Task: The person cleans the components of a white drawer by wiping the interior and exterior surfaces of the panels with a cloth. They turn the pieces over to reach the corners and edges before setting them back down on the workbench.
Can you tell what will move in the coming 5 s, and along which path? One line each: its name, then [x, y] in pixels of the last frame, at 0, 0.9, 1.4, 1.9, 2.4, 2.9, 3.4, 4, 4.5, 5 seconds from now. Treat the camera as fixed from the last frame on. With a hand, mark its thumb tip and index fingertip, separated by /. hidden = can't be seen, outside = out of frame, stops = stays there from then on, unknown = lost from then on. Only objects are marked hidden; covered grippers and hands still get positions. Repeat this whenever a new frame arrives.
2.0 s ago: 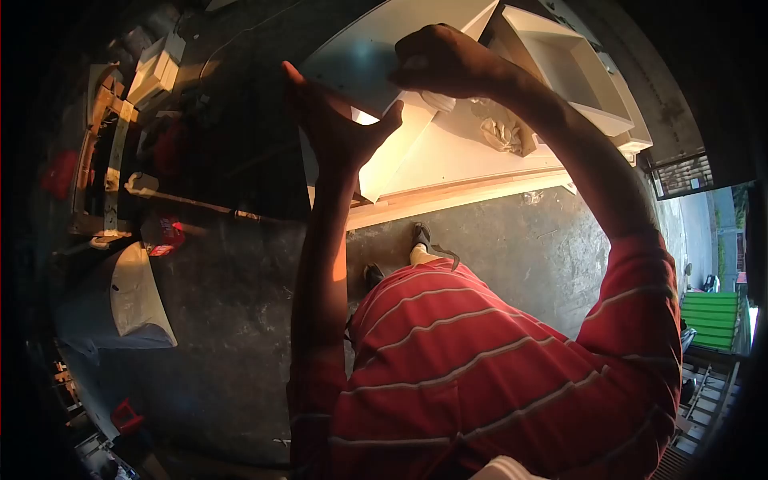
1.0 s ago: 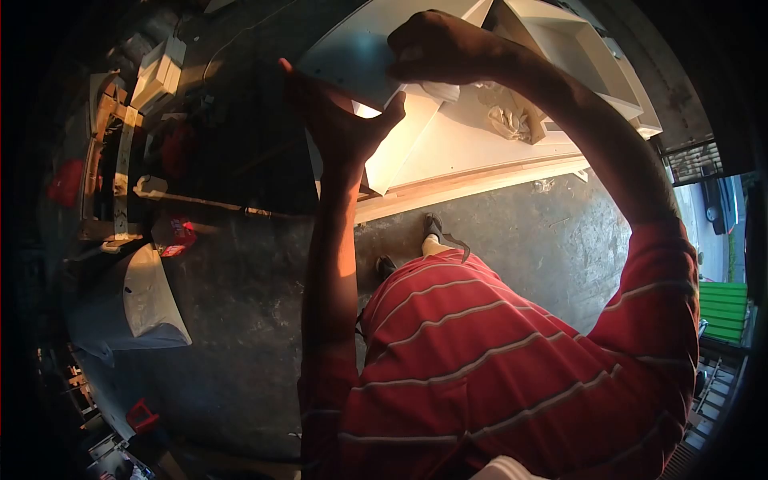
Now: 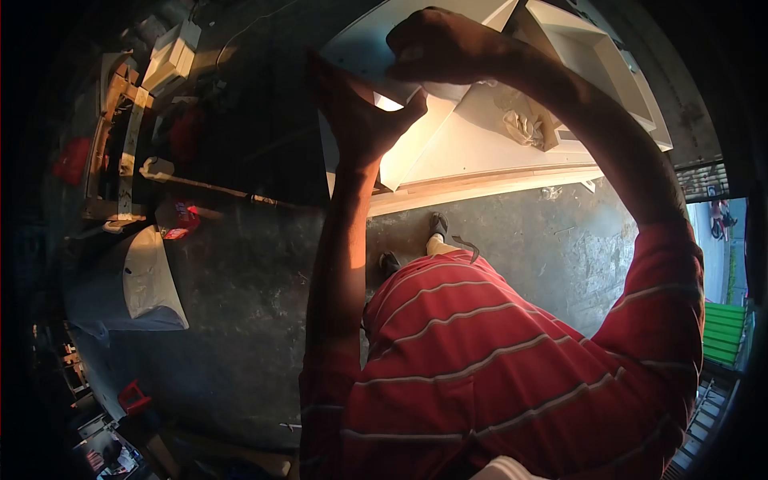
white drawer: [394, 79] [400, 76] [402, 74] [407, 70] [408, 72] [417, 69] [412, 72] [414, 65] [413, 64] [434, 62]
small white wiping cloth: [442, 89] [438, 70] [441, 64] [440, 64] [431, 52] hidden hidden [431, 98] [442, 104] [459, 76]
left hand: [421, 99]/[322, 48] [421, 96]/[317, 49] [426, 100]/[316, 49] [419, 96]/[318, 47] [422, 102]/[320, 48] [418, 93]/[311, 46] [417, 96]/[299, 47] stops
right hand: [396, 69]/[410, 60] [404, 53]/[423, 47] [407, 49]/[426, 40] [408, 53]/[421, 40] [401, 52]/[406, 34] [381, 81]/[380, 72] [419, 60]/[417, 50] [433, 79]/[431, 67] [433, 77]/[435, 67] [460, 48]/[458, 36]

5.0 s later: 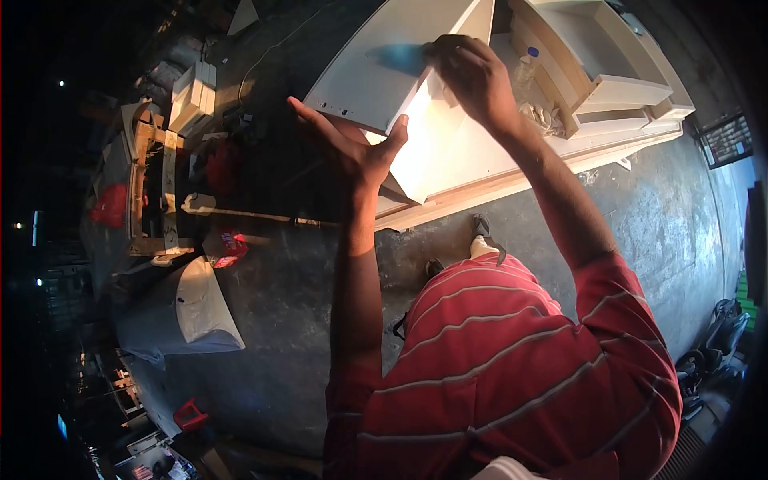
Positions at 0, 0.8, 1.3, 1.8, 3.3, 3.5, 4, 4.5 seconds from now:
white drawer: [414, 84] [406, 82] [390, 72] [394, 63] [397, 78] [402, 74] [392, 67] [390, 85]
small white wiping cloth: [444, 91] [438, 112] [416, 138] [437, 107] [451, 72] [437, 71] [397, 109] [410, 99]
right hand: [438, 62]/[432, 51] [423, 80]/[422, 75] [405, 110]/[402, 102] [421, 74]/[415, 68] [427, 43]/[424, 39] [426, 39]/[422, 35] [393, 105]/[388, 101] [384, 75]/[379, 71]

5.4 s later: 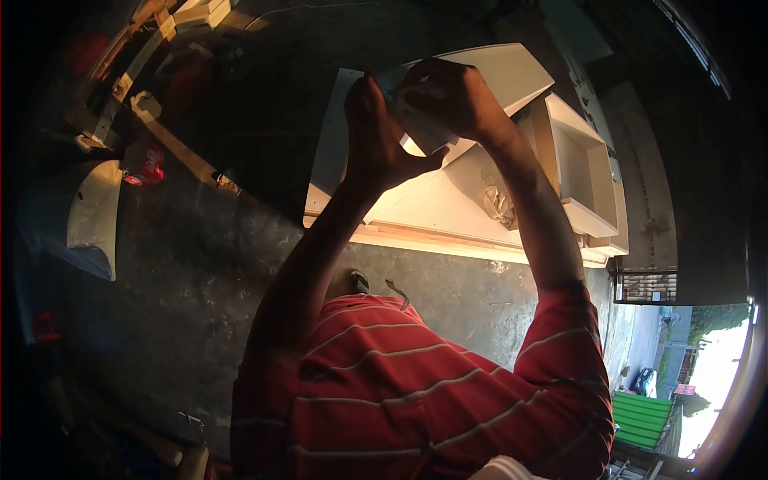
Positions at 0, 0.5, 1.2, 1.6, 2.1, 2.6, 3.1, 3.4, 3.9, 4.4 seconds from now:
white drawer: [462, 120] [464, 122] [461, 126] [450, 120] [456, 120] [457, 118] [454, 111] [457, 116] [468, 117] [477, 124]
small white wiping cloth: [408, 96] [405, 93] [402, 87] [500, 133] [465, 104] [459, 128] [452, 153] [457, 154] [463, 176] [460, 169]
left hand: [444, 152]/[375, 68] [441, 152]/[371, 67] [442, 150]/[373, 68] [447, 153]/[371, 65] [442, 152]/[370, 69] [439, 152]/[373, 71] [443, 149]/[371, 64] [447, 158]/[381, 69] [443, 156]/[384, 68] [452, 159]/[394, 73]
right hand: [415, 101]/[412, 89] [406, 98]/[402, 88] [403, 97]/[400, 80] [481, 101]/[480, 92] [445, 115]/[431, 97] [432, 129]/[410, 108] [455, 133]/[452, 130] [459, 136]/[461, 128] [471, 157]/[470, 152] [458, 166]/[471, 130]

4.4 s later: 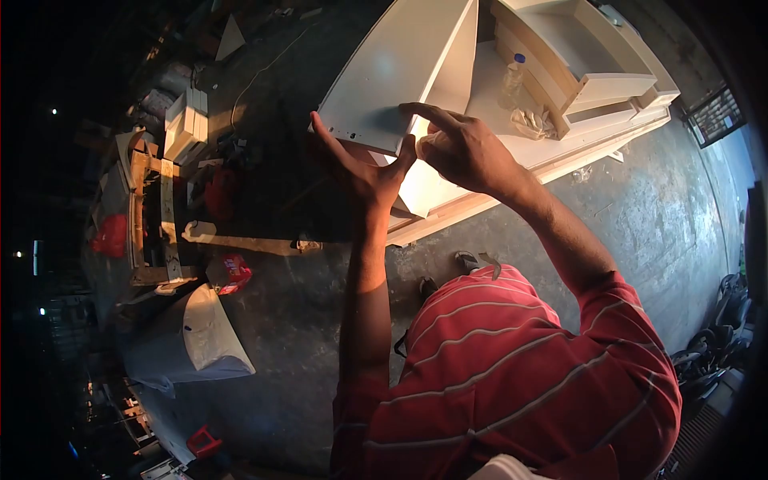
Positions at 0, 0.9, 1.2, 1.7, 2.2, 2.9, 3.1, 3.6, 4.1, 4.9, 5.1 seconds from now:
white drawer: [414, 91] [425, 79] [422, 64] [425, 63] [420, 72] [409, 80] [403, 76] [396, 81] [394, 77] [400, 81] [391, 80]
small white wiping cloth: [427, 144] [415, 142] [421, 81] outside [423, 12] [399, 46] [388, 134] [471, 126] [429, 150] [400, 133] [401, 115]
left hand: [417, 138]/[316, 112] [409, 137]/[307, 113] [404, 140]/[309, 115] [398, 145]/[300, 123] [394, 153]/[300, 130] [415, 144]/[305, 126] [423, 146]/[312, 121] [426, 142]/[313, 116] [419, 144]/[307, 117] [399, 154]/[337, 116] [408, 154]/[340, 115]
right hand: [422, 143]/[410, 103] [421, 142]/[405, 107] [420, 81]/[423, 78] outside outside [405, 41]/[404, 41] [396, 136]/[389, 121] [472, 122]/[468, 91] [434, 151]/[422, 94] [396, 138]/[393, 123] [400, 122]/[395, 110]

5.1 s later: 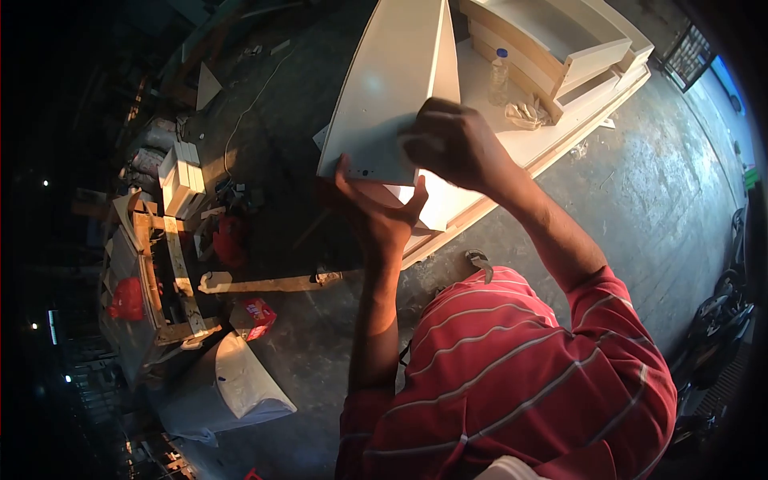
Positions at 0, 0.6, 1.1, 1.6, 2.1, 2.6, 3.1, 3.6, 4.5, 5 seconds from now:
white drawer: [394, 106] [397, 95] [380, 103] [385, 124] [396, 125] [394, 129] [389, 131] [387, 132] [384, 129] [387, 124]
small white wiping cloth: [414, 142] [436, 106] [431, 134] [430, 127] [433, 100] [440, 95] [437, 125] [430, 132] [425, 138] [420, 85]
left hand: [425, 177]/[350, 151] [441, 168]/[362, 149] [430, 161]/[344, 149] stops
right hand: [415, 148]/[407, 137] [434, 109]/[439, 103] [425, 132]/[422, 124] [432, 133]/[423, 122] [441, 107]/[435, 100] [445, 101]/[440, 92] [437, 128]/[438, 115] [434, 137]/[430, 125] [425, 144]/[419, 134] [403, 76]/[399, 74]

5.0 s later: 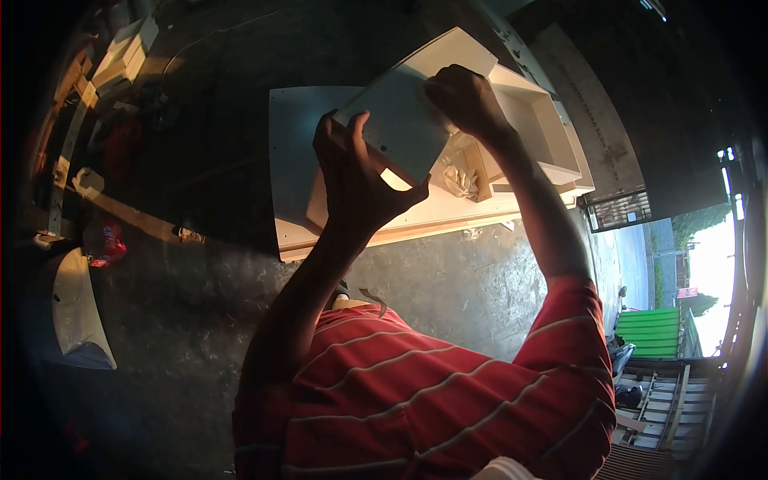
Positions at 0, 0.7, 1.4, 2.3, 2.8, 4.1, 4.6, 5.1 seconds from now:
white drawer: [410, 118] [414, 110] [421, 107] [435, 101] [426, 101] [429, 106] [426, 104] [429, 98]
small white wiping cloth: [437, 108] [378, 112] [366, 111] [476, 93] [448, 54] [443, 150] [434, 155] [449, 130]
left hand: [418, 171]/[365, 108] [413, 167]/[350, 100] [414, 168]/[342, 103] [398, 180]/[329, 115] [394, 179]/[322, 109] [408, 172]/[337, 104] [406, 174]/[334, 103] [410, 172]/[347, 103]
right hand: [430, 93]/[428, 89] [381, 111]/[378, 99] [380, 129]/[369, 101] [445, 55]/[439, 39] [435, 78]/[421, 52] [438, 159]/[444, 150] [427, 155]/[432, 150] [447, 117]/[447, 115]

